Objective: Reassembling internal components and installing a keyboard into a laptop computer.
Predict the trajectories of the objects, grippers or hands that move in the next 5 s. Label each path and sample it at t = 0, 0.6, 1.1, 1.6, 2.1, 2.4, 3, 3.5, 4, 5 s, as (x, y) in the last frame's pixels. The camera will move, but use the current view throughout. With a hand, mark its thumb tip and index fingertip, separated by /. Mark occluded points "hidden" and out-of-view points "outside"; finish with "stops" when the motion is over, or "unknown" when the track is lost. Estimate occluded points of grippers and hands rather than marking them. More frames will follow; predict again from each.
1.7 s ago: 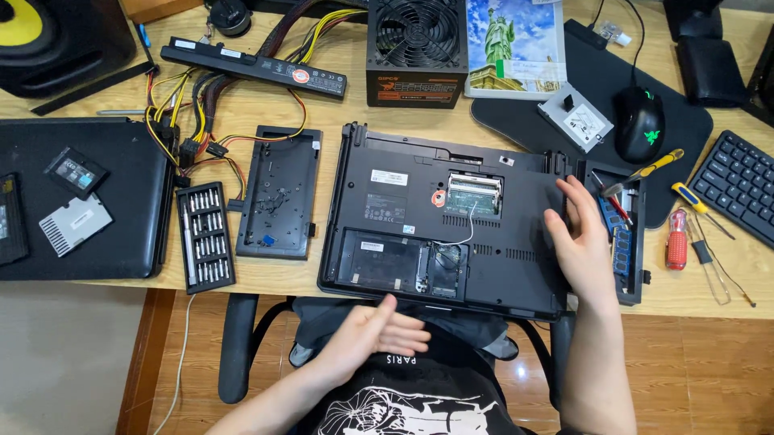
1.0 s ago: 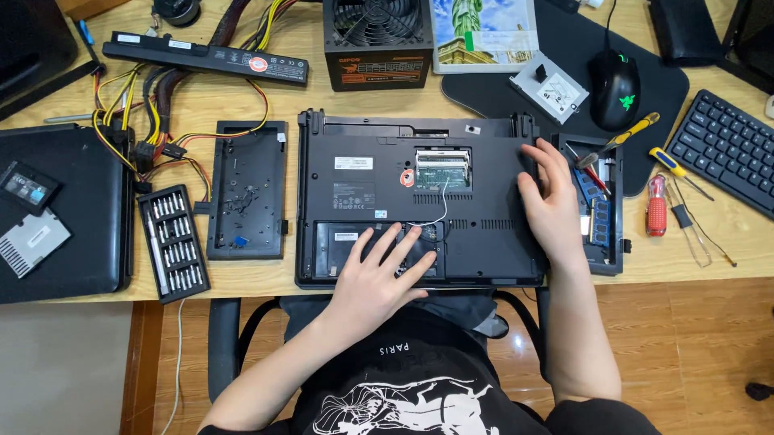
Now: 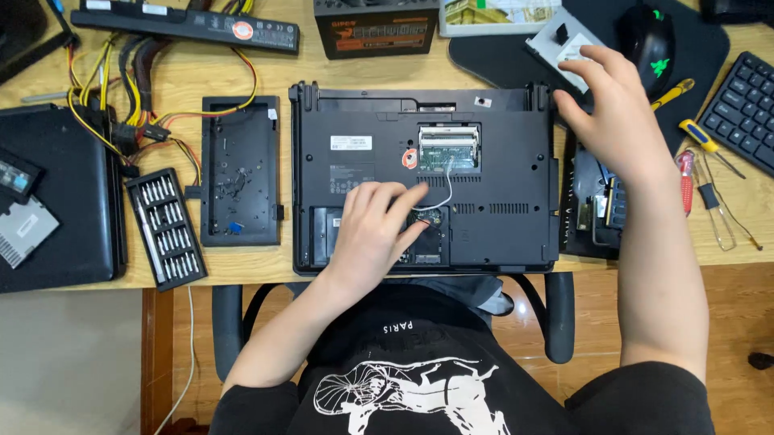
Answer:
small green wireless card: hidden (593, 208) (593, 206) (592, 204) (617, 186) (642, 177) (599, 201) (607, 180) (485, 211) (452, 211)
white antenna wire: (449, 196) (442, 210) (462, 188) (448, 182) (453, 185) (451, 185) (447, 180) (441, 181) (458, 187) (455, 181)
left hand: (421, 227)/(421, 193) (414, 232)/(421, 203) (428, 231)/(432, 197) (446, 224)/(449, 196) (438, 215)/(439, 201) (429, 211)/(432, 198) (446, 219)/(452, 199) (438, 218)/(442, 197) (429, 219)/(425, 191) (422, 217)/(422, 205)
right hand: (558, 101)/(569, 69) (449, 226)/(454, 208) (594, 203)/(598, 186) (581, 220)/(592, 189) (603, 201)/(626, 170) (626, 189)/(649, 159) (588, 212)/(600, 191) (598, 197)/(620, 174) (503, 211)/(509, 193) (471, 201)/(478, 191)

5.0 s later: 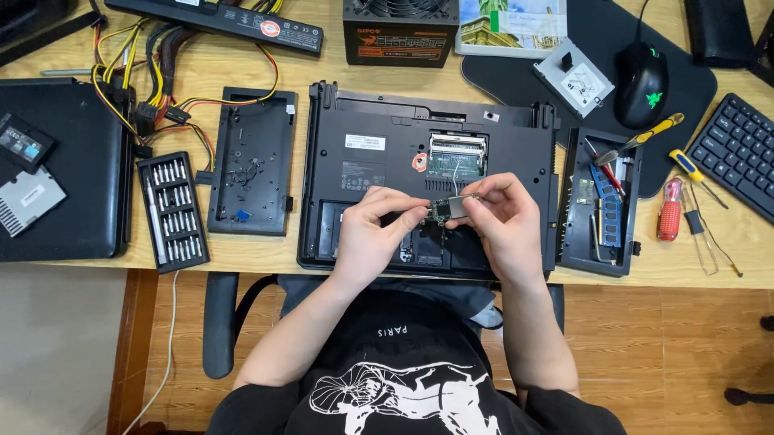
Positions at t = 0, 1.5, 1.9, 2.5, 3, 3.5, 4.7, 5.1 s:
small green wireless card: (452, 209) (456, 215) (456, 216) (458, 220) (459, 217) (396, 170) (376, 211) (377, 212)
white antenna wire: (456, 181) (459, 188) (459, 186) (460, 188) (459, 189) (456, 200) (400, 209) (401, 210)
left hand: (423, 213)/(424, 202) (428, 222)/(429, 212) (428, 218)/(428, 211) (436, 222)/(431, 217) (434, 218)/(430, 211) (405, 204)/(406, 187) (388, 208)/(386, 205) (389, 210)/(384, 207)
right hand: (470, 201)/(478, 192) (456, 218)/(453, 216) (455, 221)/(451, 218) (459, 224)/(455, 220) (459, 222)/(457, 212) (480, 180)/(478, 173) (411, 222)/(414, 219) (411, 224)/(419, 223)

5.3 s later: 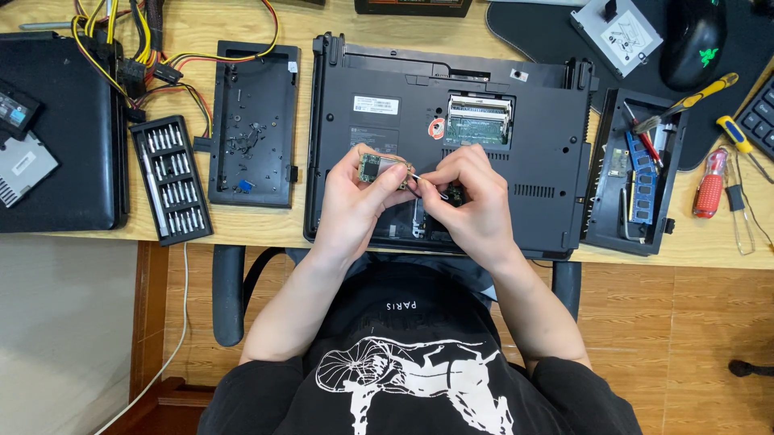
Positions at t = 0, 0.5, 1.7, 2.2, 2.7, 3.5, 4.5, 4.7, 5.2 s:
small green wireless card: (383, 169) (386, 168) (447, 212) (444, 221) (445, 220) (443, 213) stops
white antenna wire: (417, 178) (420, 184) (455, 186) stops
left hand: (398, 168)/(392, 164) (408, 176)/(396, 154) (439, 211)/(437, 187) (442, 212)/(444, 198) (446, 215)/(444, 196) (439, 210)/(442, 183) (441, 216)/(443, 192) (443, 226)/(445, 203) (441, 231)/(447, 210)
right hand: (420, 186)/(430, 185) (419, 188)/(432, 188) (464, 207)/(461, 198) (462, 216)/(466, 207) (486, 196)/(487, 179) (456, 215)/(450, 187) (462, 224)/(466, 189) (460, 218)/(467, 181) (465, 222)/(472, 192)

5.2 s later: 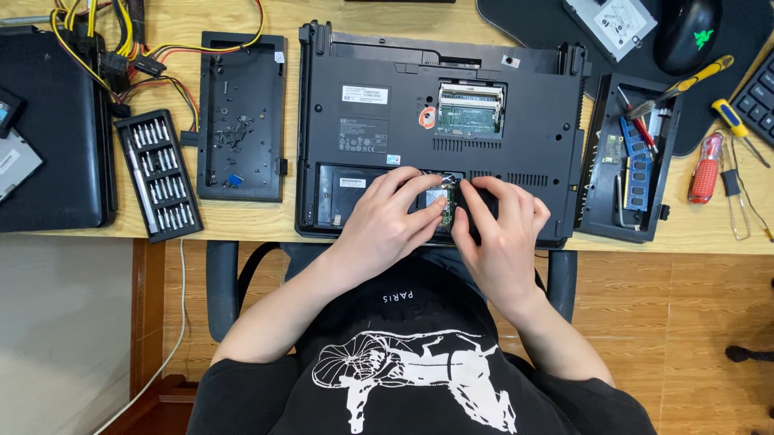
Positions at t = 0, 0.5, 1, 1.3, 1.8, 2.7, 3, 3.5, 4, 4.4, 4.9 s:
left hand: (435, 223)/(440, 201) (435, 221)/(439, 200) (436, 220)/(440, 195) (438, 240)/(443, 201) (437, 243)/(442, 216) (438, 239)/(434, 181) (444, 236)/(439, 181) (443, 242)/(438, 176) (447, 245)/(438, 175) (443, 242)/(435, 181) (429, 244)/(417, 200)
right hand: (459, 213)/(465, 182) (457, 214)/(457, 180) (456, 210)/(454, 177) (460, 210)/(453, 180) (456, 202)/(446, 186) (465, 192)/(453, 189) (487, 177)/(472, 177) (488, 174)/(474, 174) (488, 175)/(472, 173) (488, 175)/(472, 173) (457, 192)/(447, 178)

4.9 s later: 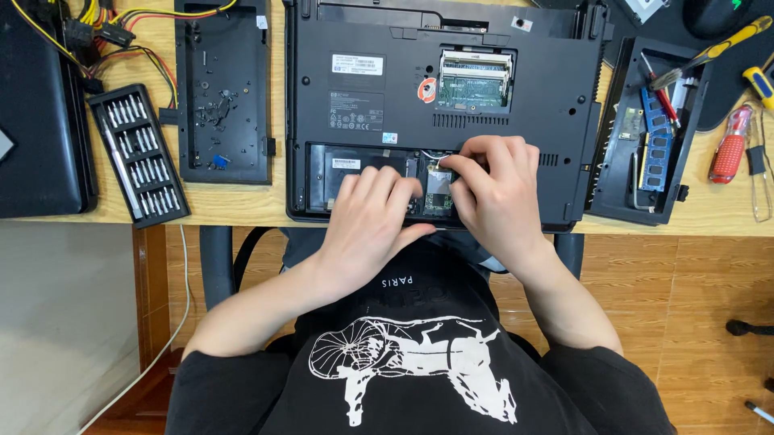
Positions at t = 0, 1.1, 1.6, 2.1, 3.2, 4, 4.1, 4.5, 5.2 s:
black mouse with green logo: (718, 14) (718, 14) (718, 14) outside outside outside outside outside (621, 112)
left hand: (431, 232)/(417, 186) (432, 225)/(436, 186) (444, 241)/(451, 210) (415, 254)/(416, 237) (405, 194)/(404, 180) (408, 189)/(411, 177) (398, 195)/(403, 181) (389, 223)/(394, 203) (224, 196)/(212, 191)
right hand: (460, 176)/(450, 162) (486, 187)/(471, 172) outside outside outside outside outside outside (716, 62)/(701, 69)

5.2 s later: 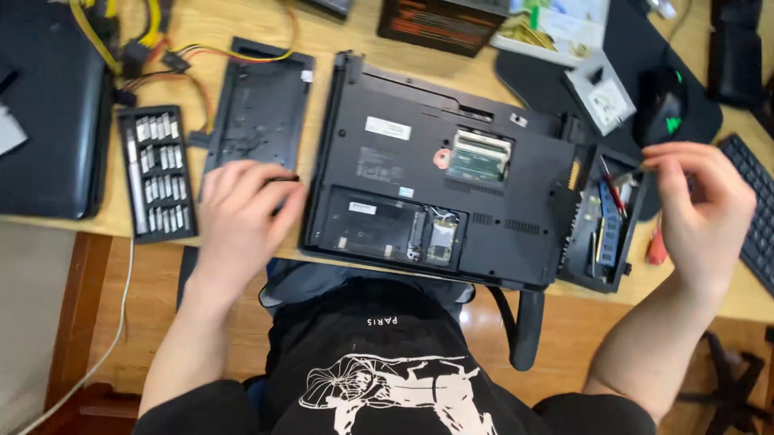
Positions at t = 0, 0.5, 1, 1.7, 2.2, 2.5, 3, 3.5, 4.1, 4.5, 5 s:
silver precision screwdriver handle: (135, 181) (162, 162) (184, 145) (363, 314) (454, 263) (439, 259) (422, 265) (424, 267) (417, 264) (418, 257) (427, 268)
small screwdriver bit: hidden hidden hidden hidden hidden hidden hidden hidden (218, 197) (270, 227) (410, 257)
left hand: (301, 189)/(294, 182) (201, 159)/(188, 140) (189, 150)/(177, 128) (343, 290)/(341, 277) (192, 178)/(191, 165) (198, 146)/(193, 140) (203, 134)/(188, 131) (235, 232)/(217, 207) (231, 219)/(219, 212) (278, 227)/(267, 222) (402, 268)/(411, 248)
right hand: (667, 169)/(657, 173) (534, 297)/(523, 292) (499, 304)/(491, 299) (402, 306)/(397, 275) (474, 261)/(469, 244) (461, 257)/(456, 241) (445, 261)/(440, 244) (442, 262)/(436, 247) (431, 259)/(425, 242) (434, 255)/(430, 238) (430, 272)/(426, 255)

